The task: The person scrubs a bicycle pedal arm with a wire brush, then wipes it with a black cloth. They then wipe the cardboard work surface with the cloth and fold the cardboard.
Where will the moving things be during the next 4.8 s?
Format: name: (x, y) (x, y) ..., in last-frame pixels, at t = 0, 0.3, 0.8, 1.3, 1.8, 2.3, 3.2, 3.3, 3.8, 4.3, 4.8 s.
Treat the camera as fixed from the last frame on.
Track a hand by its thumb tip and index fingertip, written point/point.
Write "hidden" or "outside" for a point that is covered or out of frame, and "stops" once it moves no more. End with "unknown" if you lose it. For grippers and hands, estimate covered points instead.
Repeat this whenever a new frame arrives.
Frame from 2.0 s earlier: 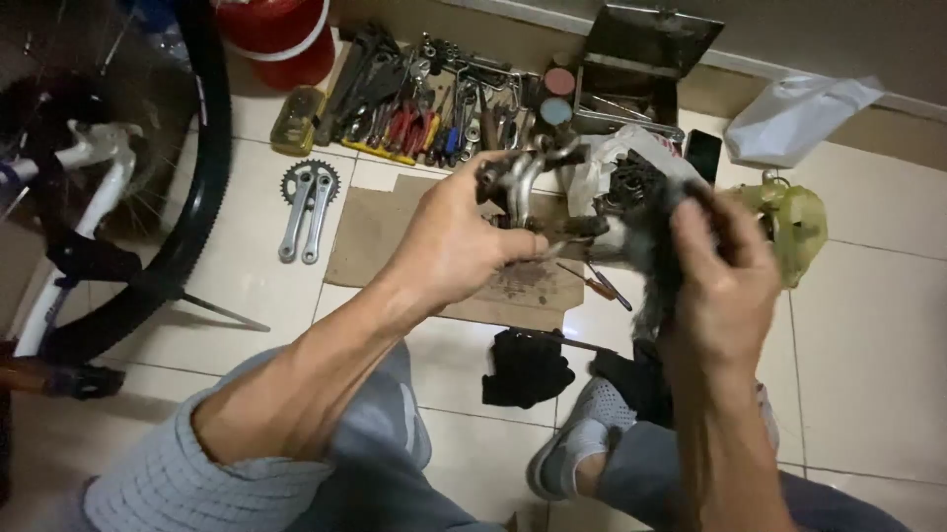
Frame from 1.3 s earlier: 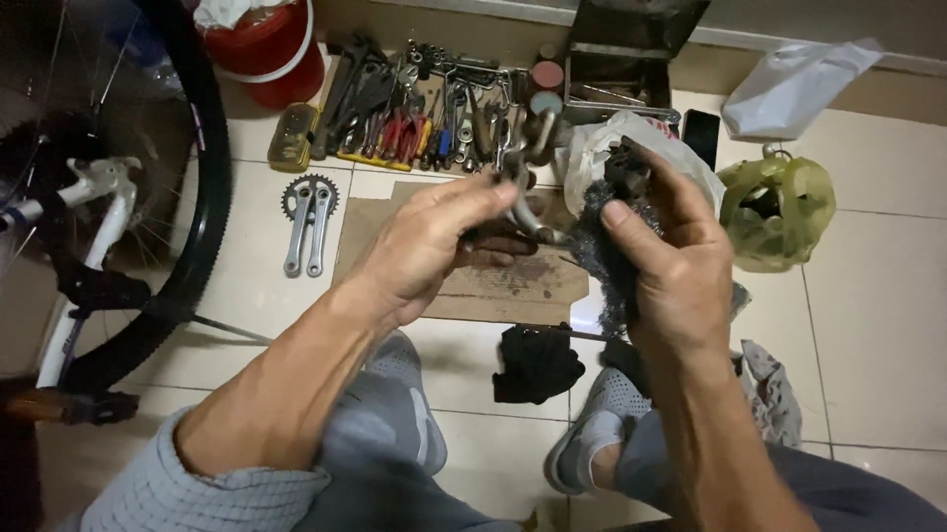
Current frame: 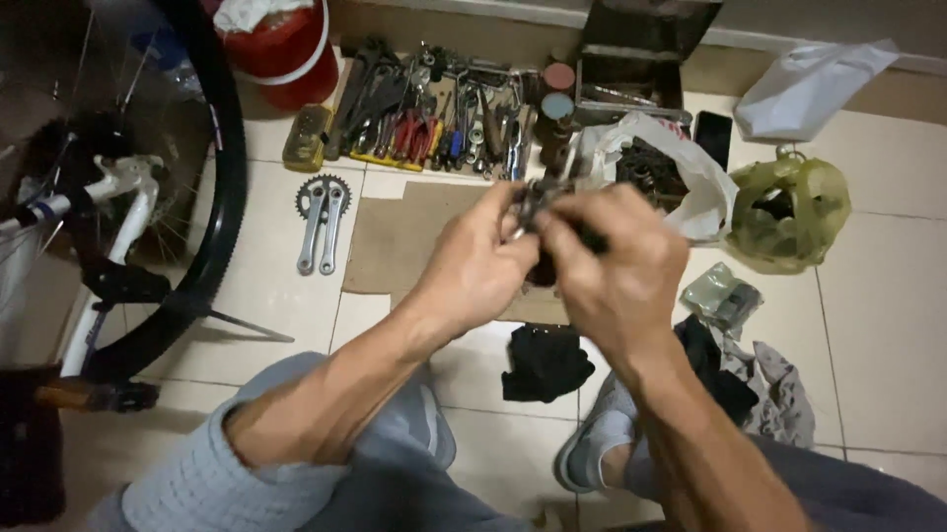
silver bicycle brake caliper: (536, 199) (542, 204) (539, 204) (552, 215) (570, 222) (569, 217) (568, 213) (564, 202) (577, 193) (587, 180) (593, 194)
dark steel wool scouring pad: (577, 236) (581, 242) (679, 259) (620, 248) (630, 271) (639, 250) (624, 239) (613, 250) (602, 259) (599, 246) (607, 242)
left hand: (532, 236)/(547, 206) (535, 240)/(551, 203) (512, 178)/(516, 192) (518, 184)/(525, 199) (536, 185)/(525, 195) (540, 188)/(532, 186) (559, 199)/(548, 189) (550, 196)/(543, 184) (558, 208)/(545, 198) (565, 204)/(546, 183) (569, 217)/(552, 196)
right hand: (549, 212)/(551, 205) (551, 218)/(554, 209) (681, 214)/(694, 200) (608, 215)/(608, 214) (637, 212)/(635, 189) (637, 215)/(646, 203) (624, 218)/(626, 199) (599, 243)/(595, 218) (593, 247)/(583, 224) (601, 234)/(592, 217) (606, 238)/(605, 227)

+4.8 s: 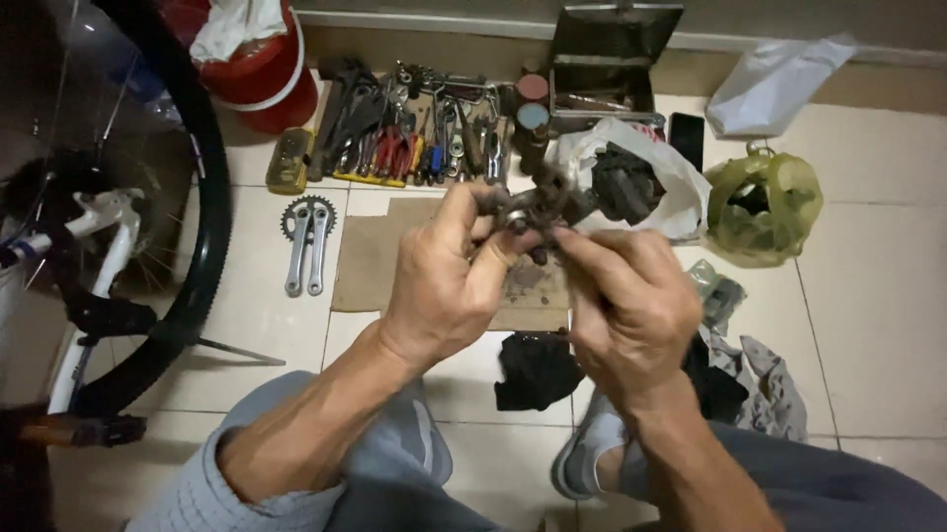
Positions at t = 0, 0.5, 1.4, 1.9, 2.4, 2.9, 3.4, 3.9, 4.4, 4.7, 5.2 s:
silver bicycle brake caliper: (547, 204) (555, 209) (540, 243) (543, 221) (539, 238) (547, 264) (551, 262) (562, 279) (558, 309) stops
dark steel wool scouring pad: (565, 248) (584, 251) (619, 257) (591, 272) (576, 288) (630, 263) (625, 270) (658, 280) (634, 289) (619, 291) (621, 289)
left hand: (525, 227)/(509, 208) (523, 229)/(507, 208) (516, 209)/(511, 214) (523, 209)/(448, 164) (523, 207)/(557, 188) (534, 202)/(545, 263) (587, 325)/(565, 227) (583, 333)/(558, 326) (572, 355)/(532, 293) (563, 359)/(533, 277) (552, 366)/(529, 288)
right hand: (565, 245)/(562, 234) (590, 249)/(578, 240) (614, 242)/(623, 193) (595, 246)/(591, 216) (581, 262)/(577, 231) (590, 276)/(602, 214) (585, 293)/(575, 212) (649, 298)/(619, 204) (618, 288)/(602, 303) (578, 319)/(564, 296) (603, 312)/(564, 259)

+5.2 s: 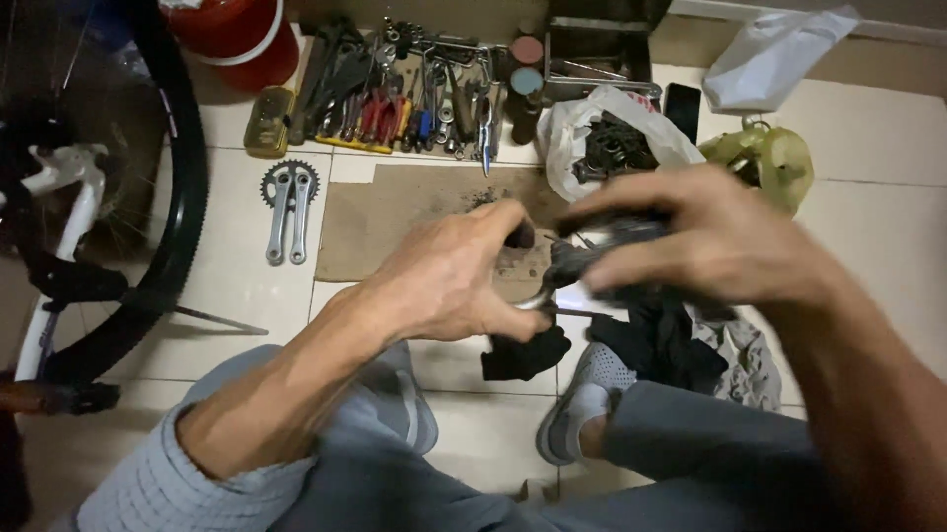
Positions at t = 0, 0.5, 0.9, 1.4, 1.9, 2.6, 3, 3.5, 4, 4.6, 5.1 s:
silver bicycle brake caliper: (540, 273) (492, 204) (529, 171) (548, 185) (549, 188) (534, 190) stops
dark steel wool scouring pad: (614, 251) (647, 237) (613, 275) (618, 280) (618, 290) (599, 289) (594, 293) stops
left hand: (539, 331)/(518, 251) (535, 228)/(516, 182) (577, 225)/(543, 205) (580, 226)/(564, 216) (575, 246)/(570, 251) (566, 241)/(554, 250) (560, 247)/(549, 255) (557, 244)/(548, 248) (558, 248)/(546, 253) (555, 247)/(547, 256) (555, 247)/(546, 247)
right hand: (595, 275)/(556, 221) (640, 204)/(577, 205) (567, 317)/(547, 273) (568, 292)/(553, 274) (567, 308)/(547, 296) (578, 286)/(555, 290) (579, 279)/(537, 282) (575, 286)/(546, 285) (578, 280)/(561, 292) (571, 282)/(602, 308) (570, 280)/(571, 294)

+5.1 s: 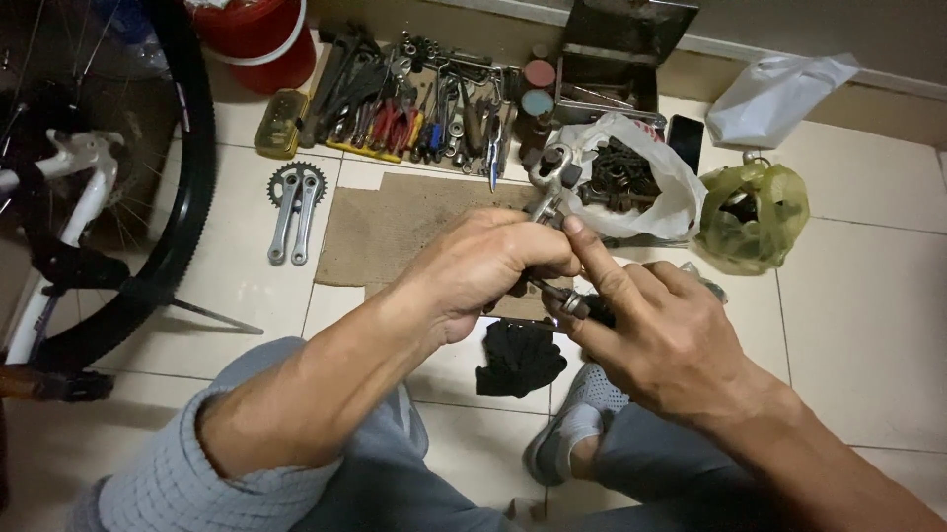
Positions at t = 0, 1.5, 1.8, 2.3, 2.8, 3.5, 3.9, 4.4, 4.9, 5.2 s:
silver bicycle brake caliper: (547, 211) (570, 213) (571, 212) (569, 211) (566, 212) (562, 209) (550, 202) (553, 219) (520, 237) (517, 239)
dark steel wool scouring pad: (599, 310) (620, 318) (621, 319) (613, 319) (604, 318) (605, 317) (621, 305) (626, 217) (573, 226) (603, 216)
left hand: (570, 266)/(560, 266) (593, 253)/(574, 252) (585, 252)/(574, 250) (588, 259)/(573, 268) (596, 262)/(576, 267) (593, 245)/(591, 246) (577, 255)/(572, 228) (591, 274)/(581, 246) (553, 271)/(537, 269) (541, 272)/(506, 290)
right hand: (579, 300)/(579, 314) (567, 351)/(554, 322) (569, 350)/(557, 322) (570, 314)/(559, 308) (582, 305)/(567, 314) (573, 305)/(550, 295) (598, 330)/(602, 281) (584, 241)/(611, 202) (567, 247)/(552, 231) (608, 219)/(601, 201)

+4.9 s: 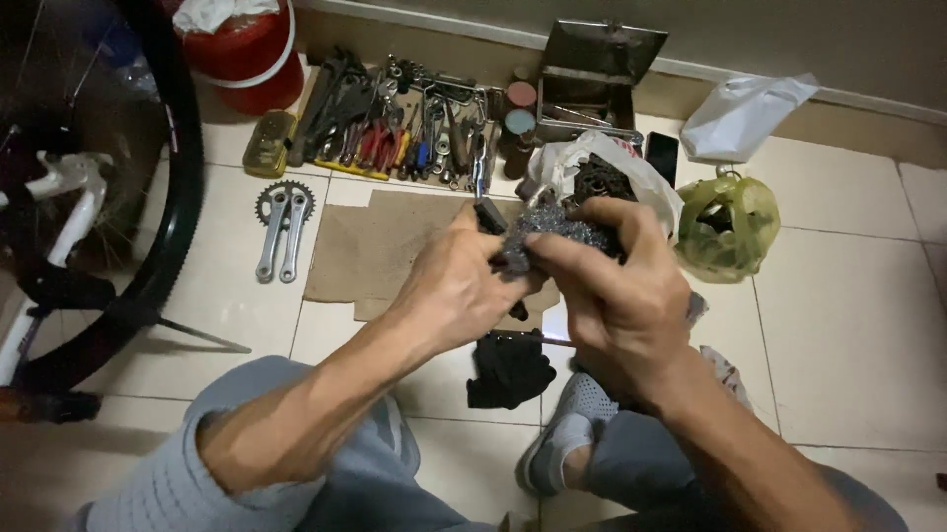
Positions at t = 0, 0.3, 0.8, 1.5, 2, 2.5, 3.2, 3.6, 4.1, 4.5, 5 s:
silver bicycle brake caliper: (511, 248) (507, 250) (501, 262) (484, 262) (468, 250) (472, 253) (490, 267) (469, 227) (446, 244) (453, 243) (441, 237)
dark steel wool scouring pad: (559, 236) (587, 227) (539, 231) (520, 232) (530, 223) (535, 210) (550, 190) (554, 207) (517, 278) (527, 273) (521, 243)
left hand: (543, 280)/(526, 279) (531, 281)/(498, 299) (512, 302)/(516, 280) (502, 295)/(472, 301) (483, 282)/(455, 307) (484, 288)/(451, 307) (491, 295)/(483, 306) (489, 249)/(480, 261) (468, 210)/(479, 221) (458, 177)/(476, 226) (453, 203)/(474, 228)
right hand: (554, 256)/(540, 241) (591, 230)/(585, 213) (555, 237)/(541, 226) (522, 239)/(509, 231) (546, 232)/(534, 212) (546, 209)/(547, 204) (557, 187)/(548, 166) (563, 211)/(554, 185) (495, 270)/(496, 210) (520, 233)/(511, 216) (519, 246)/(511, 225)

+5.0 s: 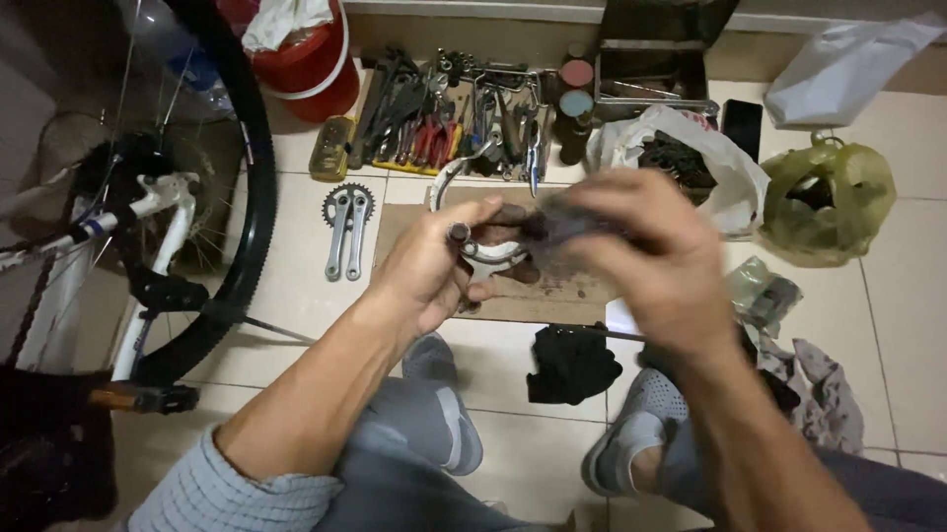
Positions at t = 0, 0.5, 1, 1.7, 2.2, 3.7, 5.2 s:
silver bicycle brake caliper: (485, 233) (487, 245) (490, 238) (506, 240) (513, 246) (505, 249) (543, 242)
dark steel wool scouring pad: (570, 236) (568, 237) (583, 246) (559, 254) (562, 245) (586, 242) (594, 209)
left hand: (496, 198)/(519, 222) (500, 200)/(512, 226) (489, 182)/(523, 208) (504, 180)/(540, 225) (508, 178)/(554, 209) (486, 158)/(557, 210) (573, 249)/(576, 224)
right hand: (568, 240)/(559, 218) (577, 228)/(581, 223) (600, 241)/(597, 235) (568, 258)/(568, 256) (576, 247)/(581, 239) (601, 256)/(604, 233) (602, 214)/(600, 197)

